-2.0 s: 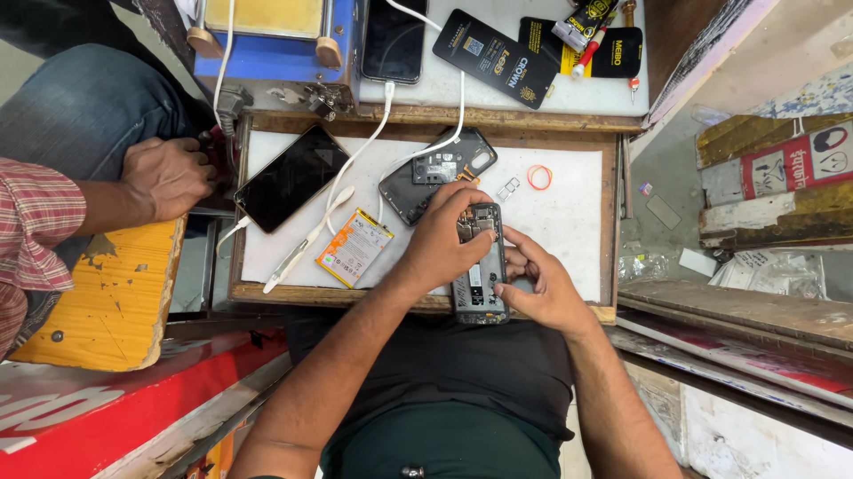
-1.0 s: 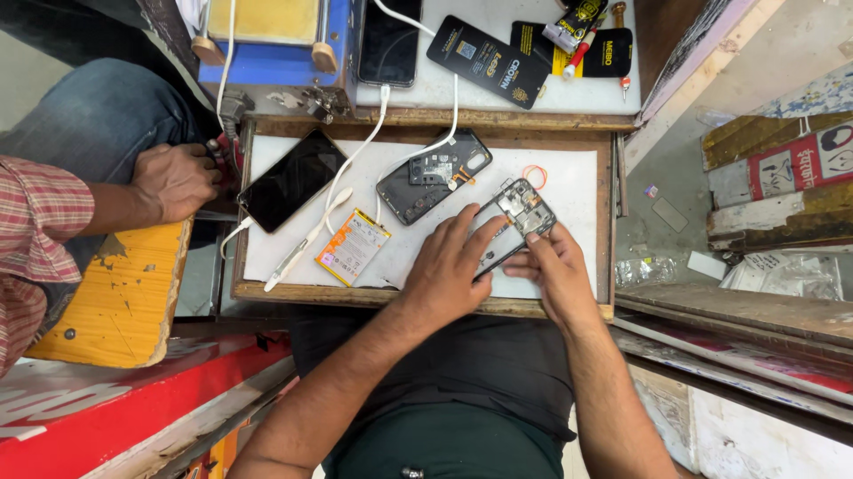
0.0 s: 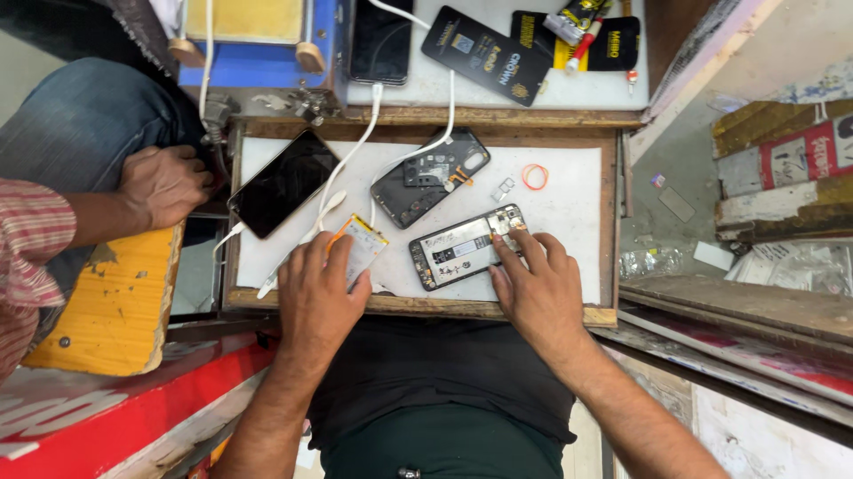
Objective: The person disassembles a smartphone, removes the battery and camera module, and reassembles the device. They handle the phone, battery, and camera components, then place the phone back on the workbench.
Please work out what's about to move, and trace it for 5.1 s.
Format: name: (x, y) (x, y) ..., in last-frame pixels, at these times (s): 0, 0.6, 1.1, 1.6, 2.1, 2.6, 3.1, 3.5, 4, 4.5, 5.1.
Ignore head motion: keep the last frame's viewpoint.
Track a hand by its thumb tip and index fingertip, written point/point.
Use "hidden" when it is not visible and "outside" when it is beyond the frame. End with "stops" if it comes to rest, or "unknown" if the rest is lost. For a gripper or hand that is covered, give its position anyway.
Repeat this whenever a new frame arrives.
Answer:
white and orange phone battery: (350, 251) (462, 248) (466, 238) (469, 233) (465, 231) (464, 230) (461, 230) (460, 240) (454, 240) (461, 251) hidden
left hand: (363, 274)/(346, 237) (461, 281)/(463, 244) (461, 266)/(475, 240) (475, 265)/(492, 240) (475, 260)/(490, 235) (470, 272)/(488, 234) (471, 259)/(485, 237) (470, 274)/(475, 227) (470, 276)/(471, 231) (473, 296)/(486, 242) (451, 268)/(478, 238)
right hand: (494, 271)/(498, 236) (520, 258)/(510, 228) (515, 259)/(508, 237) (520, 252)/(512, 233) (518, 250)/(510, 232) (517, 248)/(509, 230) (513, 250)/(506, 231) (513, 248)/(513, 224) (488, 236)/(491, 210) (517, 275)/(513, 250) (479, 259)/(475, 245)

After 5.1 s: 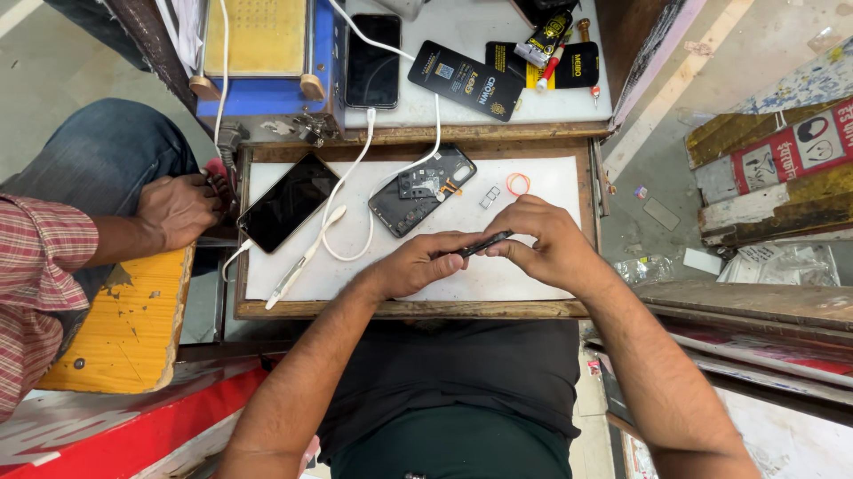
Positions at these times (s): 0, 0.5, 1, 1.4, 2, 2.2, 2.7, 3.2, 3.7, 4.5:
opened smartphone body: (469, 247) (461, 267) (461, 256) (459, 244) (454, 239) (453, 243) (451, 267) stops
white and orange phone battery: hidden hidden (451, 257) (446, 246) (439, 229) (437, 235) (444, 268) stops
thin white charging cable: (224, 269) (224, 269) (244, 242) (245, 243) (199, 278) (201, 279) (205, 279) (211, 280) stops
left hand: (464, 265)/(487, 238) (470, 282)/(478, 237) (237, 245)/(225, 228) (250, 239)/(241, 230) (365, 267)/(369, 255) (378, 267)/(384, 253) (379, 282)/(381, 268) (385, 292)/(384, 282) (387, 291)/(388, 281) (384, 286)/(396, 273)
right hand: (491, 253)/(487, 239) (504, 262)/(481, 252) (508, 251)/(490, 241) (485, 244)/(484, 230) (478, 236)/(479, 224) (479, 238)/(480, 225) (498, 274)/(460, 249) (487, 272)/(449, 260) stops

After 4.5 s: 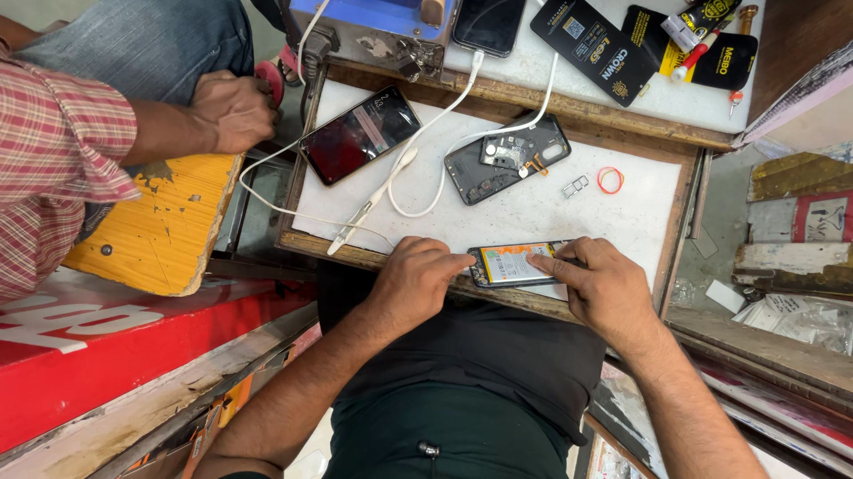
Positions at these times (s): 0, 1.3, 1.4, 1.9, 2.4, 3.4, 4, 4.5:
opened smartphone body: (528, 265) (531, 233) (535, 230) (535, 236) (539, 230) stops
thin white charging cable: (263, 202) (272, 224) (272, 223) (281, 228) (285, 244) stops
left hand: (450, 268)/(468, 257) (484, 245)/(493, 219) (485, 243)/(493, 215) (491, 251)/(496, 224) (491, 236)/(498, 214) stops
right hand: (568, 280)/(532, 256) (560, 238)/(550, 210) (564, 237)/(565, 186) (564, 241)/(572, 220) (569, 230)/(571, 217) stops

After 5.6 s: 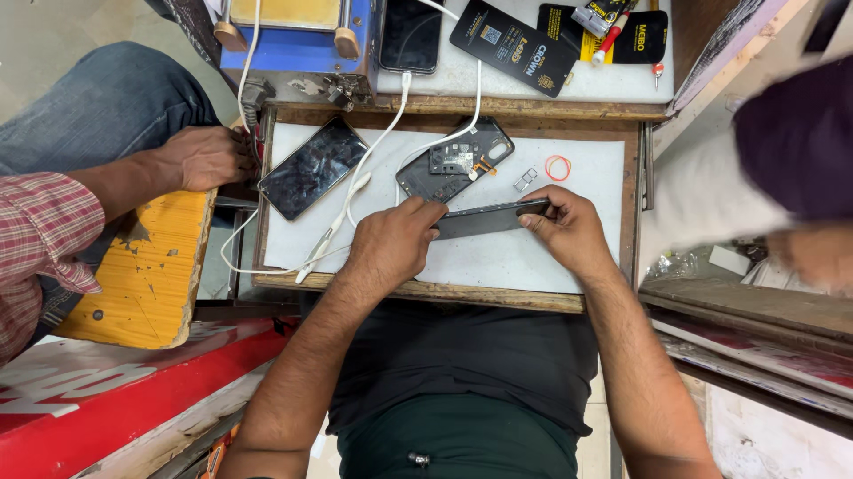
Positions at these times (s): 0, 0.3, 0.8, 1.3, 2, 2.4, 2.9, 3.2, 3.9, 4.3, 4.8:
opened smartphone body: (484, 220) (485, 219) (485, 219) (485, 219) (485, 220) (485, 220) (486, 219) (483, 222) (491, 238) stops
left hand: (436, 236)/(440, 211) (439, 235)/(442, 210) (439, 235)/(442, 211) (439, 235)/(440, 211) (440, 233)/(443, 209) (441, 232)/(443, 208) (439, 234)/(443, 211) (440, 238)/(443, 213) (437, 259)/(451, 242) (431, 273)/(445, 242) (428, 264)/(443, 236)
right hand: (516, 216)/(517, 203) (516, 216)/(518, 203) (517, 215)/(520, 203) (516, 216)/(519, 203) (518, 215)/(520, 202) (518, 216)/(520, 203) (520, 217)/(521, 203) (518, 221)/(521, 209) (560, 262)/(533, 242) (575, 192)/(550, 189) (562, 169)/(530, 150)

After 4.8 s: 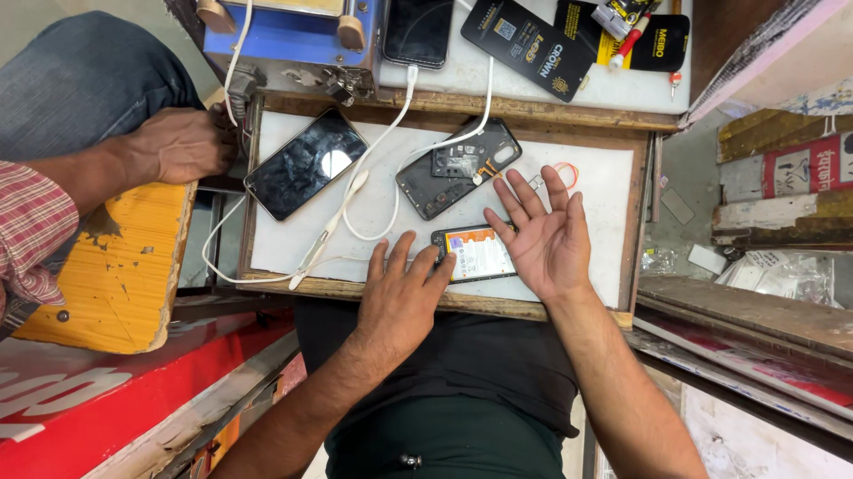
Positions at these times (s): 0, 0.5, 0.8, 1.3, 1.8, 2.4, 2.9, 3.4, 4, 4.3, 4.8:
opened smartphone body: (489, 251) (489, 251) (489, 251) (489, 251) (489, 251) (493, 249) (491, 219) (491, 216) (490, 218) (489, 222) (490, 235)
white and orange phone battery: (478, 253) (478, 253) (478, 253) (478, 253) (478, 253) (485, 251) hidden hidden hidden hidden (485, 232)
thin white charging cable: (220, 275) (220, 275) (220, 275) (220, 275) (220, 275) (222, 283) (224, 281) (225, 280) (242, 285) (227, 282) (231, 280)
left hand: (432, 285)/(449, 256) (431, 297)/(442, 266) (429, 295)/(443, 265) (434, 296)/(441, 265) (436, 285)/(442, 265) (443, 287)/(447, 260) (446, 244)/(440, 232) (447, 239)/(438, 225) (446, 244)/(441, 227) (452, 251)/(441, 230) (453, 265)/(456, 247)
right hand: (578, 194)/(545, 171) (591, 219)/(566, 199) (542, 272)/(536, 246) (546, 281)/(529, 250) (529, 287)/(526, 250) (531, 288)/(540, 250) (527, 238)/(531, 223) (524, 234)/(529, 223) (524, 236)/(526, 218) (527, 242)/(528, 226) (544, 254)/(532, 236)

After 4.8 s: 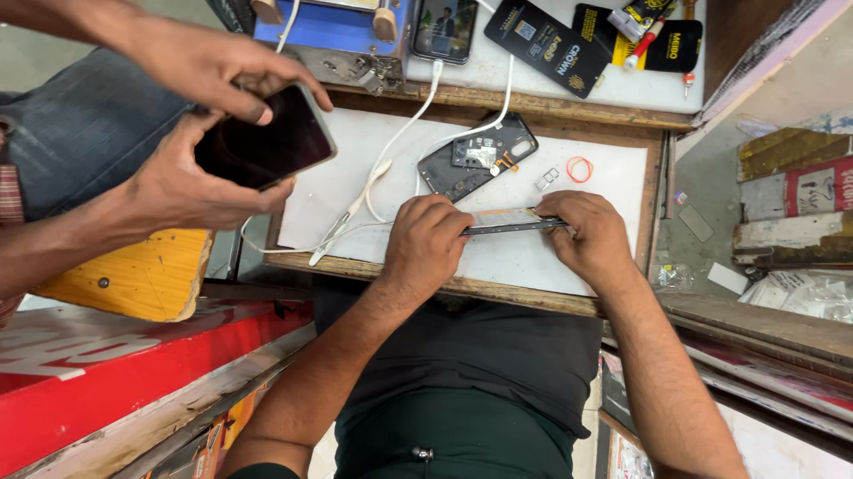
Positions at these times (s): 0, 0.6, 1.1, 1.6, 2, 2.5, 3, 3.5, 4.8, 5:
opened smartphone body: (504, 221) (502, 221) (502, 219) (502, 221) (500, 221) (502, 221) (513, 211) (507, 207) (507, 205) (501, 201)
left hand: (467, 238)/(469, 218) (467, 236)/(468, 219) (466, 234)/(466, 218) (465, 237)/(465, 219) (463, 237)/(464, 219) (464, 235)/(464, 219) (466, 221)/(461, 208) (463, 221)/(457, 212) (466, 206)/(460, 190) (461, 203)/(455, 188)
right hand: (555, 231)/(544, 212) (557, 230)/(542, 211) (557, 228)/(542, 209) (551, 230)/(542, 211) (552, 231)/(540, 210) (553, 229)/(540, 210) (547, 206)/(546, 195) (534, 200)/(537, 193) (537, 204)/(544, 196) (534, 207)/(542, 184)

